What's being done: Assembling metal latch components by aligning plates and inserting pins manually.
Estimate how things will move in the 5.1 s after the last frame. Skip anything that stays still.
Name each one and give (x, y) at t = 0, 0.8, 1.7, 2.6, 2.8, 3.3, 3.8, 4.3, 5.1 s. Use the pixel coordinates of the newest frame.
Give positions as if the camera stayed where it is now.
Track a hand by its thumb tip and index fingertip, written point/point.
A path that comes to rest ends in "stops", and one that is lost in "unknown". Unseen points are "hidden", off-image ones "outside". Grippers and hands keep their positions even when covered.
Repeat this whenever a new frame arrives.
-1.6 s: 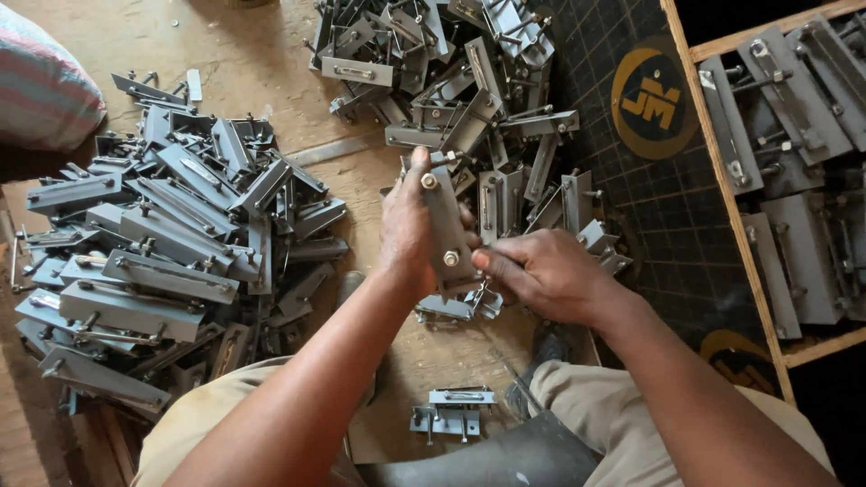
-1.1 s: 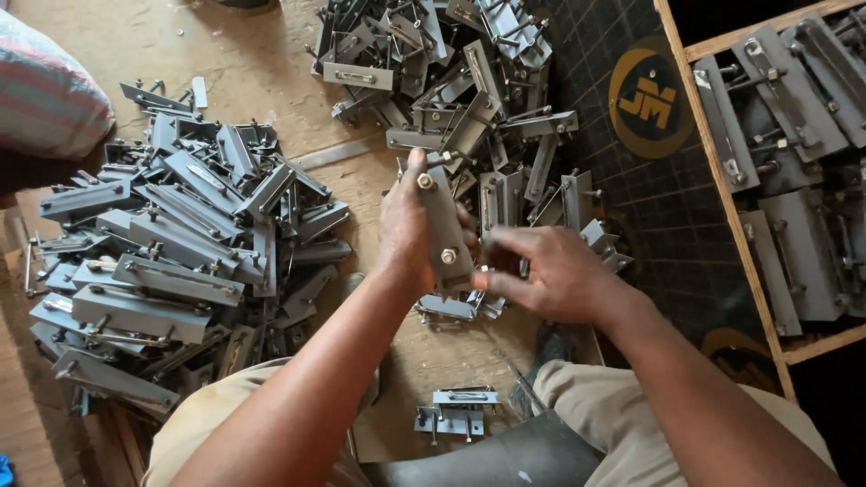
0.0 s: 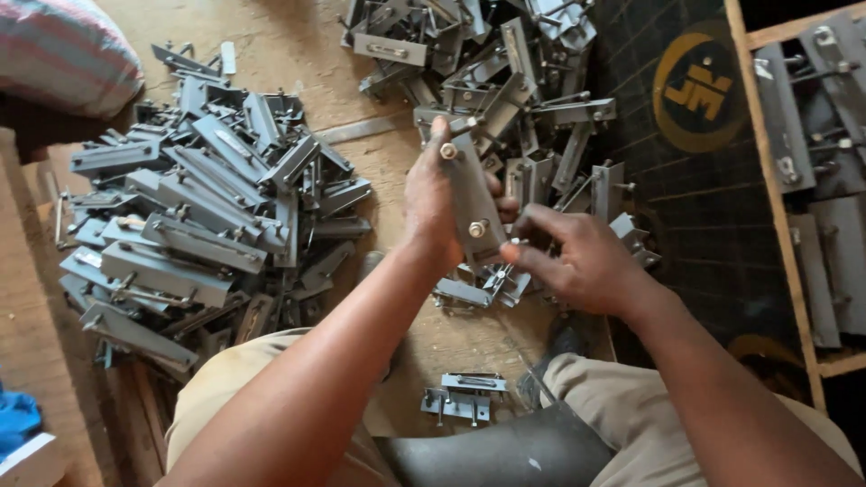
gray metal latch assembly with bolts: (471, 198) (561, 180) (266, 117) (108, 182) (114, 159) stops
gray metal latch assembly with bolts: (390, 50) (390, 50) (390, 50) (390, 50) (390, 50) (390, 50) (403, 43) (396, 28) (557, 217)
left hand: (437, 119)/(467, 155) (492, 104)/(528, 117) (110, 185)/(95, 152) (104, 241)/(93, 231) (108, 240)/(100, 230) (120, 237)/(112, 232) (181, 230)/(182, 222) (171, 215)/(177, 211) (486, 134)/(523, 169)
right hand: (497, 253)/(518, 249) (600, 181)/(541, 172) (254, 135)/(245, 105) (101, 184)/(100, 161) (99, 181)/(114, 149) (295, 116)/(301, 102) (394, 61)/(408, 36) (396, 63)/(392, 31) (590, 140)/(547, 138)

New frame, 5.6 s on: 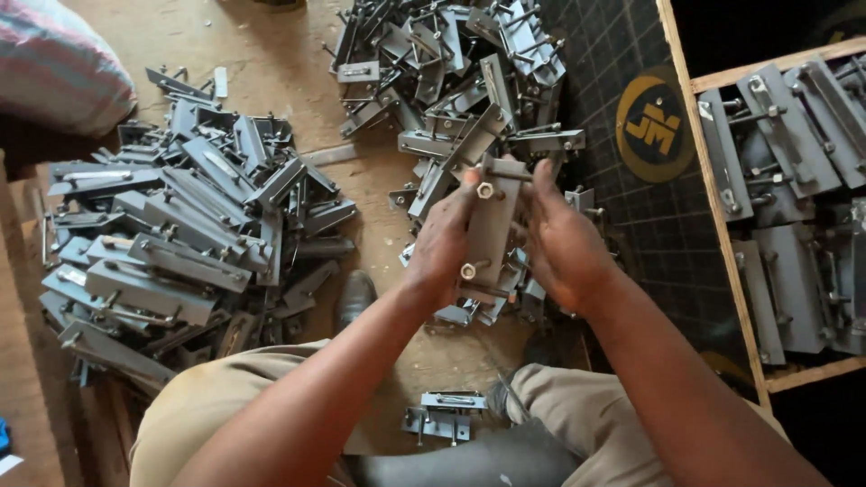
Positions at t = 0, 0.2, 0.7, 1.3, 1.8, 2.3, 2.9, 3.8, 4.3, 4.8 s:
gray metal latch assembly with bolts: (492, 230) (468, 221) (460, 241) (453, 248) (461, 244) (457, 245) (460, 247) (416, 228) stops
left hand: (479, 164)/(505, 188) (467, 167)/(494, 195) (483, 189)/(495, 217) (475, 187)/(486, 218) (479, 192)/(488, 222) (480, 191)/(491, 219) (482, 198)/(492, 222) (402, 159)/(433, 191) (406, 162)/(434, 192) (400, 165)/(431, 194)
right hand: (539, 157)/(487, 160) (512, 184)/(519, 163) (522, 176)/(502, 217) (503, 198)/(497, 197) (520, 183)/(500, 218) (506, 190)/(507, 222) (507, 198)/(503, 211) (467, 251)/(481, 270) (468, 252)/(490, 287) (462, 255)/(488, 284)

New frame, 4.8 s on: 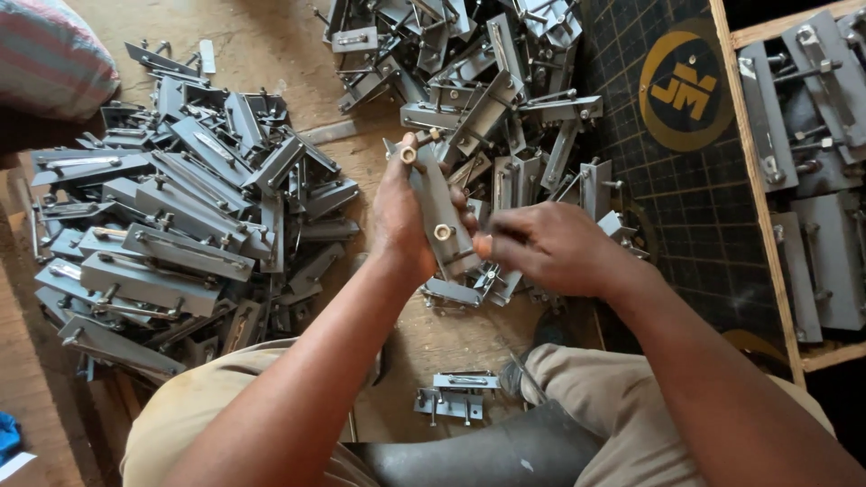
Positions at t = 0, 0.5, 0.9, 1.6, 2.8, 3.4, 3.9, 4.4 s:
gray metal latch assembly with bolts: (436, 207) (437, 206) (438, 207) (437, 208) (442, 202) (455, 189) (464, 187) (463, 188)
left hand: (403, 137)/(438, 169) (405, 135)/(438, 166) (413, 135)/(445, 166) (413, 139)/(446, 170) (429, 142)/(446, 165) (490, 179)/(445, 163) (501, 180)/(449, 157) (497, 182)/(452, 171)
right hand: (475, 234)/(503, 265) (477, 243)/(488, 247) (477, 233)/(499, 267) (472, 240)/(498, 263) (495, 205)/(508, 225) (512, 170)/(504, 194) (520, 166)/(506, 213) (507, 171)/(505, 186)

